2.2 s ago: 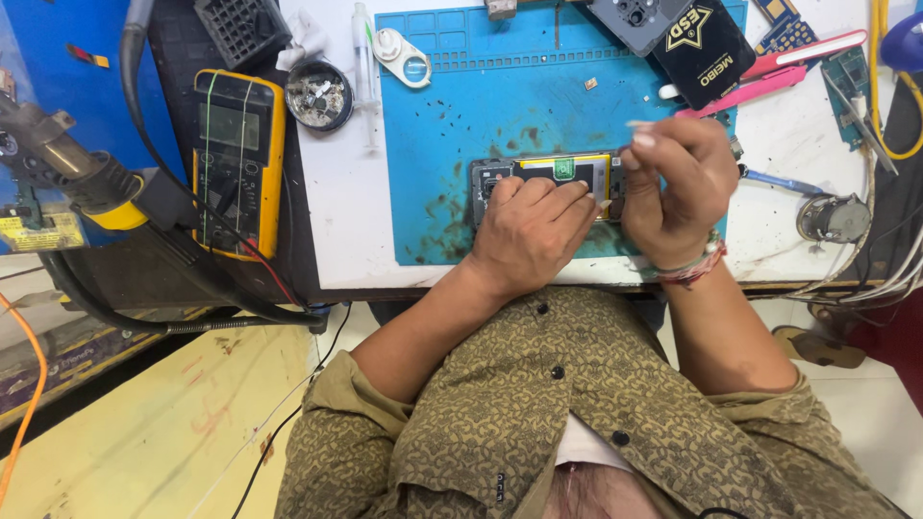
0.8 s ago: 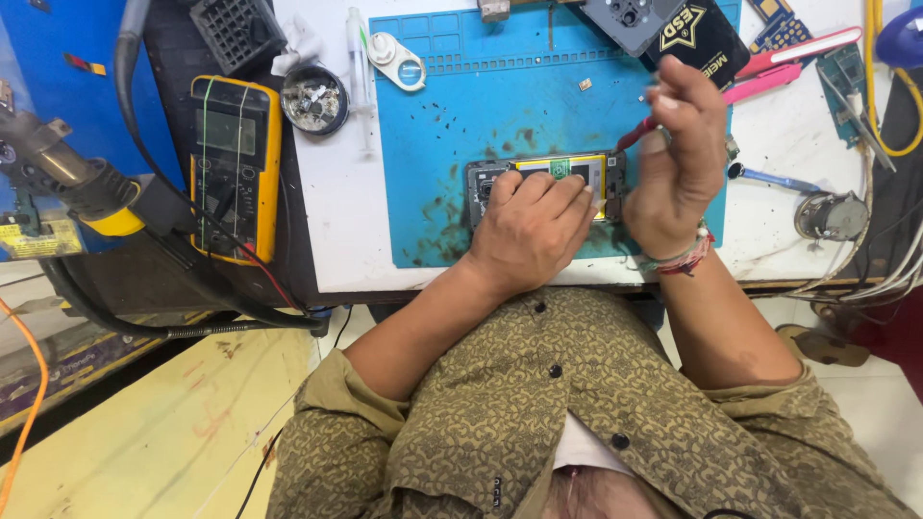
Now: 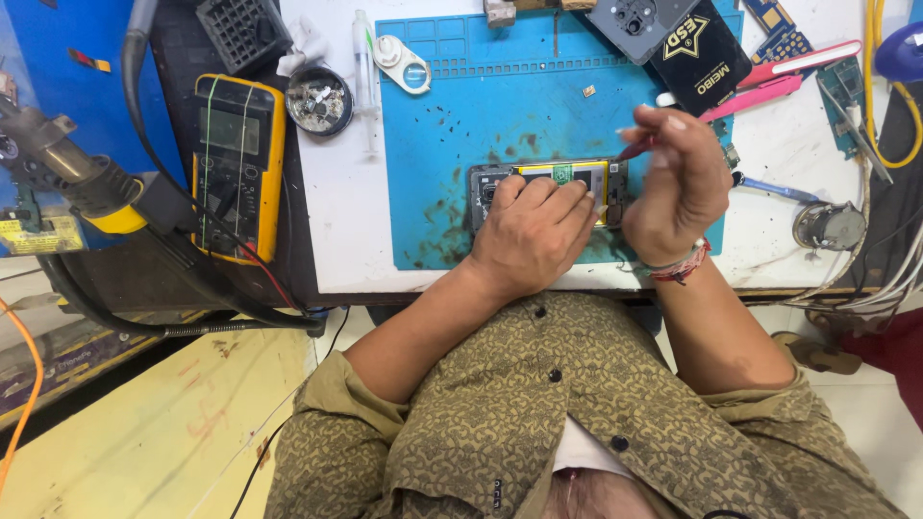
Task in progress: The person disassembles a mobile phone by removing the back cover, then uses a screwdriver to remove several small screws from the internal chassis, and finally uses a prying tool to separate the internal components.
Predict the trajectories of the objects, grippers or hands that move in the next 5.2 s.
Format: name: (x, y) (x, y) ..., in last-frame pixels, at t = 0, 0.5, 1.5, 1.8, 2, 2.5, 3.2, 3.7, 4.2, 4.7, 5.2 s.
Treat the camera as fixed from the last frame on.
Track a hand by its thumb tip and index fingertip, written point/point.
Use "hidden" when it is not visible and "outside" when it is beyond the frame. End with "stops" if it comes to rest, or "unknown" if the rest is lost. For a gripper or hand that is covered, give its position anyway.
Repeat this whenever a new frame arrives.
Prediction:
red precision screwdriver: (640, 146) (651, 135) (658, 166) (642, 176) (641, 166) (633, 170) (632, 161) (636, 160) (672, 180) (650, 185) (633, 193)
left hand: (595, 217)/(591, 196) (594, 220)/(591, 197) (589, 213)/(585, 202) (589, 213)/(582, 202) (551, 181)/(544, 172) (587, 231)/(581, 202) (583, 222)/(579, 202) (580, 216)/(577, 193) (578, 216)/(581, 196) (576, 218)/(573, 200) (577, 216)/(573, 200)
right hand: (663, 147)/(661, 121) (659, 138)/(687, 98) (679, 172)/(710, 147) (628, 176)/(641, 170) (630, 169)/(644, 152) (632, 173)/(636, 156) (643, 161)/(642, 137) (647, 162)/(669, 124) (692, 186)/(734, 158) (656, 197)/(688, 173) (636, 199)/(660, 191)

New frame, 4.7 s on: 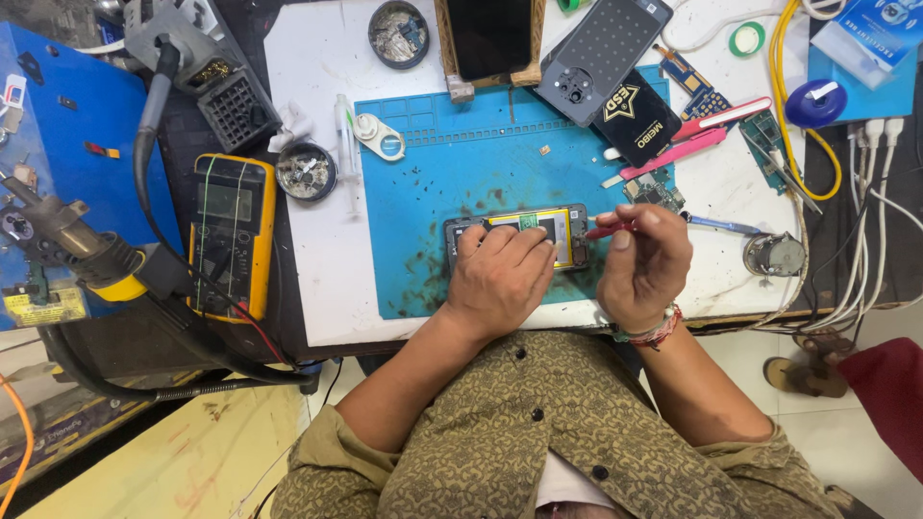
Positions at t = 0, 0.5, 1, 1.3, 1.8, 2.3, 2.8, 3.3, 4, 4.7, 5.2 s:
red precision screwdriver: (614, 228) (600, 236) (591, 236) (616, 226) (613, 226) (592, 226) (580, 232) (596, 223) (594, 229) (591, 227) (596, 219)
left hand: (552, 260)/(548, 244) (552, 258)/(548, 244) (552, 258)/(547, 244) (551, 259)/(548, 243) (552, 258)/(549, 244) (553, 255)/(548, 243) (438, 201)/(418, 164) (552, 266)/(552, 244) (554, 272)/(553, 248) (550, 266)/(548, 244) (561, 279)/(547, 251)
right hand: (622, 237)/(646, 216) (604, 241)/(622, 234) (606, 253)/(607, 243) (632, 232)/(652, 214) (631, 233)/(650, 215) (601, 230)/(604, 217) (581, 233)/(584, 225) (597, 227)/(597, 212) (591, 240)/(590, 226) (600, 232)/(599, 213) (601, 226)/(605, 206)

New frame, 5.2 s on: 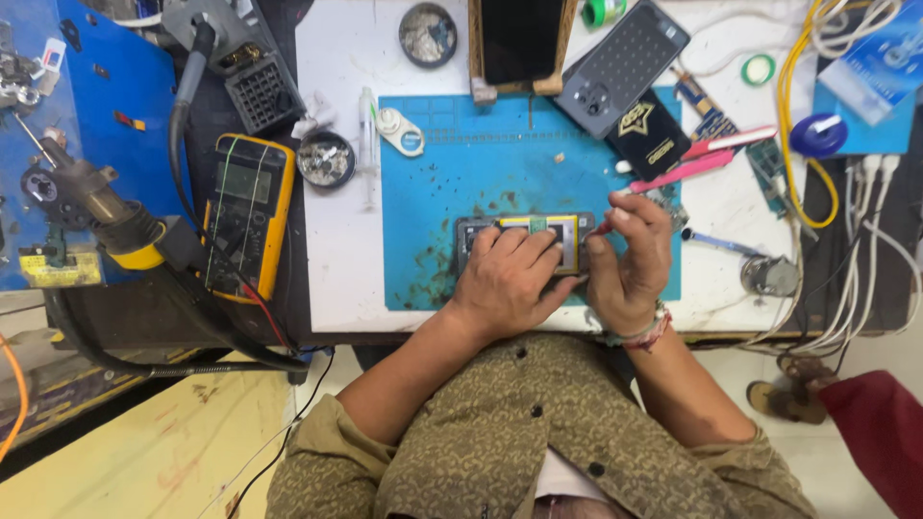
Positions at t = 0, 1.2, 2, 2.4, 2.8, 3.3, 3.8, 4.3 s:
opened phone with yellow-edged battery: (525, 247) (522, 217) stops
red precision screwdriver: (606, 226) (608, 187) (637, 187) (618, 198) (604, 197) (620, 182) stops
left hand: (567, 283)/(556, 255) (521, 251)/(553, 226) (560, 245)/(551, 239) (559, 248)/(549, 239) (472, 182)/(460, 171) (561, 239)/(553, 219) stops
right hand: (610, 233)/(616, 214) (608, 197)/(632, 169) (641, 194)/(679, 167) (604, 201)/(624, 190) (604, 199)/(607, 185) (632, 181)/(636, 156) (626, 183)/(633, 159) (620, 184)/(628, 159)

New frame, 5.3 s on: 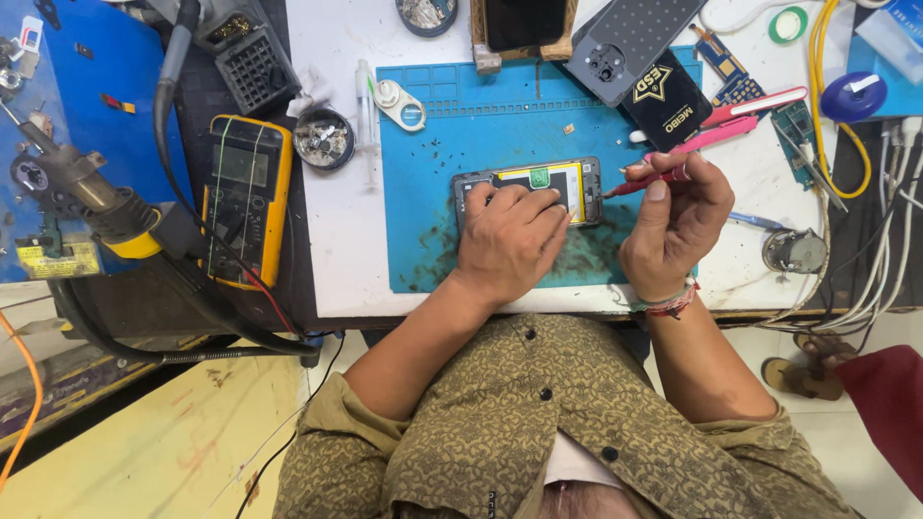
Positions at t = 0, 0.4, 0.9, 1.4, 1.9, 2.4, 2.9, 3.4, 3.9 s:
red precision screwdriver: (645, 182) (628, 200) (626, 184) (630, 184) (624, 190) (643, 200) (644, 206) (627, 221) (620, 223)
left hand: (565, 225)/(562, 213) (565, 225)/(562, 213) (460, 170)/(449, 137) (572, 229)/(567, 206) (572, 232)/(566, 207) (574, 232)/(573, 218) (567, 229)/(565, 214) stops
right hand: (659, 186)/(692, 157) (605, 194)/(625, 188) (626, 187)/(635, 171) (647, 178)/(648, 161) (644, 186)/(645, 163) (671, 202)/(702, 175) (662, 211)/(683, 184) (640, 227)/(653, 215) (630, 224)/(643, 211)

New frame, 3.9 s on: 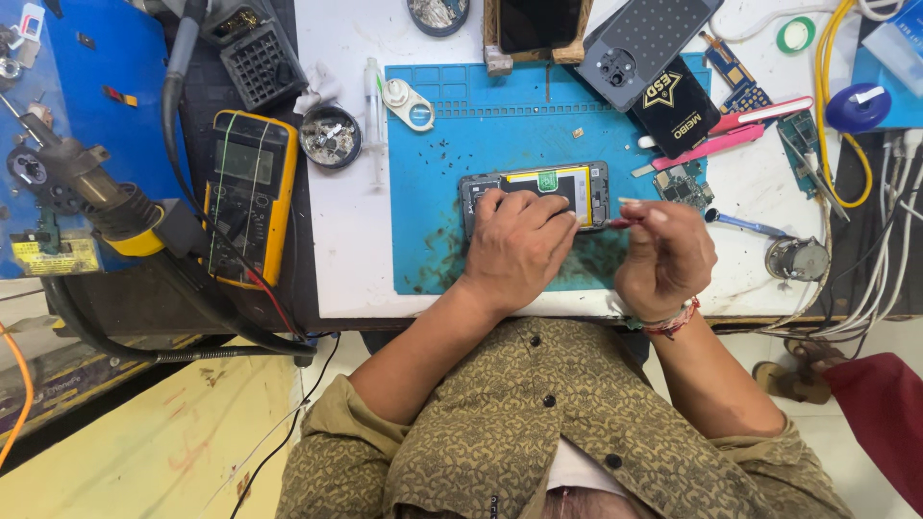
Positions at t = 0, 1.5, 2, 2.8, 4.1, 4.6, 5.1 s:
red precision screwdriver: (627, 222) (637, 205) (654, 201) (635, 219) (632, 212) (635, 207) (650, 199)
right hand: (637, 223)/(651, 210) (647, 205)/(650, 185) (676, 205)/(712, 177) (622, 225)/(645, 215) (630, 209)/(628, 194) (630, 205)/(637, 186) (669, 196)/(704, 170)

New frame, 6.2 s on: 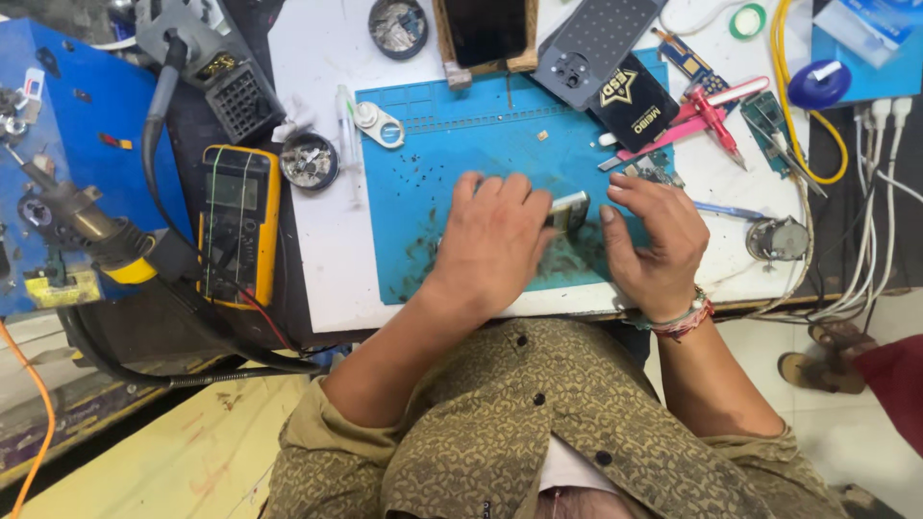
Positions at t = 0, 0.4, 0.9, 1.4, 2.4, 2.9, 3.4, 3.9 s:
opened phone with yellow-edged battery: (522, 216) (544, 213) (454, 177) (466, 200) (469, 197) (479, 200) (498, 226) (532, 234)
pink tweezers: (665, 138) (665, 138) (682, 147) (802, 112) (643, 271) (640, 310) (692, 289) (704, 312)
left hand: (549, 242)/(545, 199) (541, 222)/(536, 208) (425, 167)/(437, 142) (452, 181)/(457, 173) (458, 151)/(462, 152) (387, 151)/(486, 149) (560, 220)/(483, 170) (576, 220)/(514, 180)
right hand: (611, 204)/(618, 190) (678, 170)/(674, 156) (684, 162)/(675, 136) (789, 134)/(780, 120) (591, 256)/(606, 244) (584, 280)/(597, 257) (646, 267)/(652, 237) (643, 294)/(649, 259)

